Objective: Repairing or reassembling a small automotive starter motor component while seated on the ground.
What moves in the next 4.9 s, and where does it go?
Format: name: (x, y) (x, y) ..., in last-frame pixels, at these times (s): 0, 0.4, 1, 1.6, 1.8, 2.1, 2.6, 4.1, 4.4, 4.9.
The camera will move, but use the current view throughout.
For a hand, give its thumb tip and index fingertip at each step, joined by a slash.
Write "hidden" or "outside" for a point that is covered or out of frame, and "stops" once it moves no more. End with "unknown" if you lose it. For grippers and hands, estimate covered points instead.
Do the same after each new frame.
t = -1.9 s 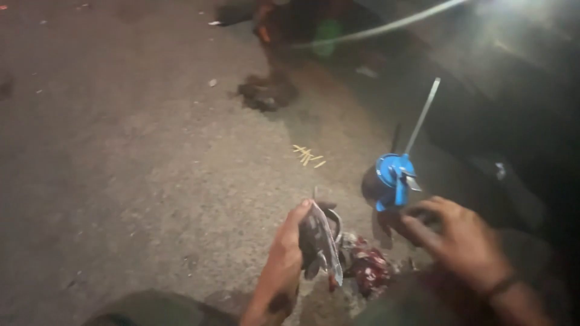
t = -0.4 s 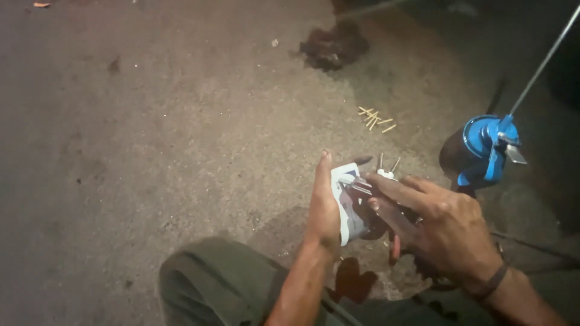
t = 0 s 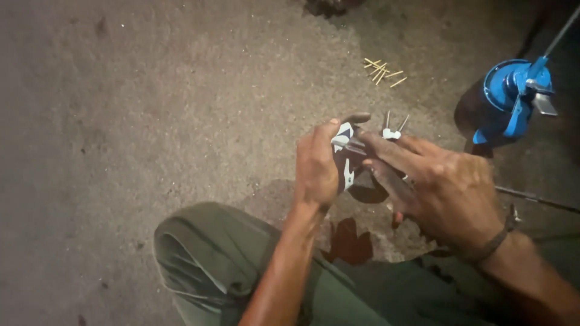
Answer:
white blister pack: (344, 158) (329, 164) (349, 157) (356, 155) (330, 161) (345, 164) (363, 144) (337, 144) (326, 149) (316, 145)
red-handled screwdriver: (399, 163) (406, 160) (400, 151) (415, 149) (445, 142) (441, 145) hidden (457, 109) (368, 123) (343, 142)
left hand: (330, 124)/(366, 118) (310, 123)/(350, 117) (328, 122)/(354, 135) (333, 121)/(356, 132) (297, 118)/(338, 125) (307, 118)/(348, 137) (316, 116)/(363, 116) (287, 111)/(328, 105) (288, 120)/(312, 107) (286, 124)/(310, 101)
right hand: (378, 170)/(370, 135) (388, 165)/(391, 144) (370, 164)/(376, 137) (402, 153)/(396, 137) (420, 146)/(421, 135) (399, 155)/(402, 133) (350, 146)/(342, 126) (422, 120)/(435, 96) (329, 150)/(335, 118) (308, 157)/(325, 149)

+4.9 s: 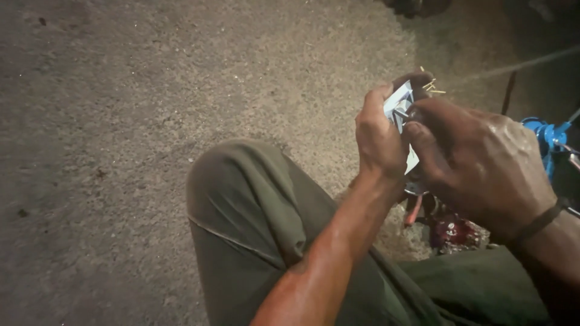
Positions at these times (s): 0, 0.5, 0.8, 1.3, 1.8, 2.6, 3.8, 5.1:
white blister pack: (401, 122) (392, 116) (394, 112) (409, 123) (402, 119) (421, 126) (418, 146) (402, 156)
red-handled screwdriver: (430, 131) (426, 176) (424, 195) (502, 148) (459, 128) (464, 129) (465, 143) (403, 251)
left hand: (381, 87)/(422, 75) (375, 97)/(406, 84) (358, 79)/(395, 67) (377, 72)/(425, 76) (378, 75)/(420, 80) (404, 82)/(428, 107) (443, 89)/(453, 106) (407, 78)/(402, 103)
right hand: (417, 128)/(423, 128) (412, 161)/(418, 157) (421, 211)/(422, 193) (456, 149)/(471, 132) (420, 124)/(439, 107) (439, 123)/(448, 113) (444, 141)/(462, 137) (390, 236)/(402, 220)

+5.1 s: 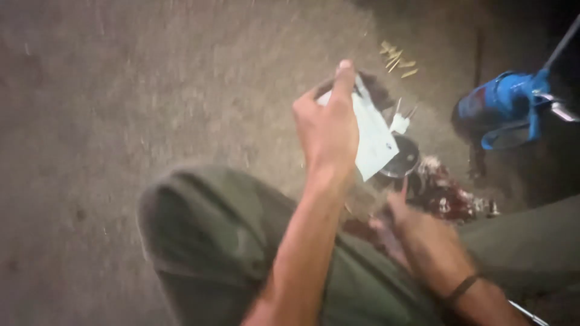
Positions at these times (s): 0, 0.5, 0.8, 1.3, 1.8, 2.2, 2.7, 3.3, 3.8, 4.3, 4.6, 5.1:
white blister pack: (367, 129) (382, 113) (370, 122) (376, 127) (375, 129) (374, 135) (373, 142) (372, 139) (373, 129) (373, 130) (375, 133) (370, 128)
red-handled screwdriver: (390, 226) (396, 215) (400, 208) stops
crumpled scrap of backing paper: hidden hidden hidden hidden hidden hidden hidden hidden hidden hidden (385, 125) (395, 133)
left hand: (349, 43)/(357, 69) (327, 33)/(405, 60) (319, 42)/(387, 66) (334, 54)/(390, 80) (337, 60)/(385, 88) (336, 61)/(384, 90) (346, 62)/(392, 91) (342, 60)/(387, 85) (346, 54)/(391, 77) (344, 48)/(387, 73) (347, 49)/(389, 80) (327, 53)/(371, 78)
right hand: (380, 210)/(391, 190) (426, 145)/(429, 118) (371, 124)/(384, 82) (376, 133)/(396, 94) (377, 131)/(394, 101) (377, 132)/(380, 119) (369, 158)/(373, 118) (366, 160)/(372, 128) (368, 172)/(373, 141) (386, 172)/(374, 138) (401, 149)/(393, 129) (402, 149)/(409, 131)

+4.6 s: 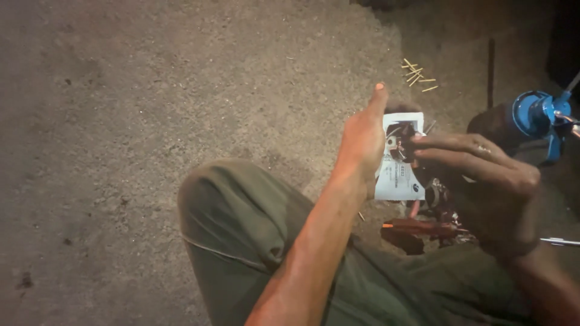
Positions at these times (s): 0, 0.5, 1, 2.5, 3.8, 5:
white blister pack: (400, 157) (395, 152) (383, 137) (395, 135) (410, 136) (408, 137)
crumpled scrap of backing paper: (410, 149) (417, 156) (441, 124) (445, 105) stops
square scrap of backing paper: hidden hidden hidden hidden (435, 163) (458, 146)
left hand: (378, 85)/(414, 112) (361, 88)/(398, 109) (338, 77)/(384, 92) (370, 76)/(409, 99) (385, 93)/(405, 120) (429, 134)/(424, 119)
right hand: (424, 170)/(418, 152) (425, 170)/(431, 155) (444, 164)/(448, 140) (390, 178)/(392, 169) (406, 175)/(415, 161) (452, 149)/(473, 126)

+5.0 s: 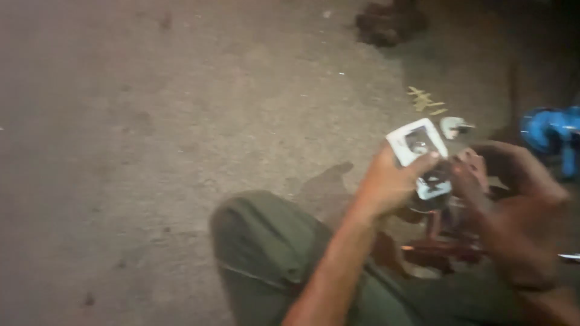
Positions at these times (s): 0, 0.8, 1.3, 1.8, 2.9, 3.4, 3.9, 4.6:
white blister pack: (422, 158) (427, 145) (440, 152) (442, 156) hidden hidden (460, 85) (381, 108)
square scrap of backing paper: (471, 165) (488, 167) hidden hidden hidden hidden (435, 124) (435, 124)
left hand: (441, 155)/(436, 140) (434, 146)/(424, 140) (434, 144)/(442, 149) (442, 144)/(435, 147) unknown
right hand: (460, 169)/(480, 147) (490, 163)/(489, 154) (472, 163)/(472, 144) (459, 175)/(462, 154) unknown

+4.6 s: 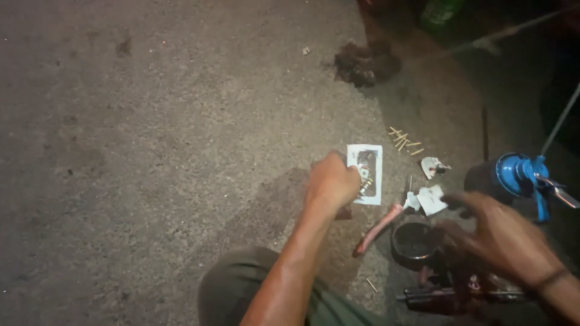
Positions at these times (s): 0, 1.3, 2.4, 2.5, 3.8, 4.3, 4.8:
white blister pack: (365, 174) (368, 193) (329, 162) (327, 165) (307, 178) stops
small metal contact bolt: hidden hidden (339, 189) (339, 189) hidden hidden (368, 191)
left hand: (354, 170)/(342, 165) (369, 203)/(355, 172) (310, 159)/(323, 165) (306, 152)/(315, 165) (354, 187)/(348, 185) (346, 191)/(344, 188) (377, 196)/(371, 192)
right hand: (449, 232)/(454, 206) (370, 184)/(352, 174) (374, 177)/(371, 168) (393, 183)/(389, 173) (367, 200)/(364, 192) (385, 194)/(385, 189) (414, 195)/(409, 192)

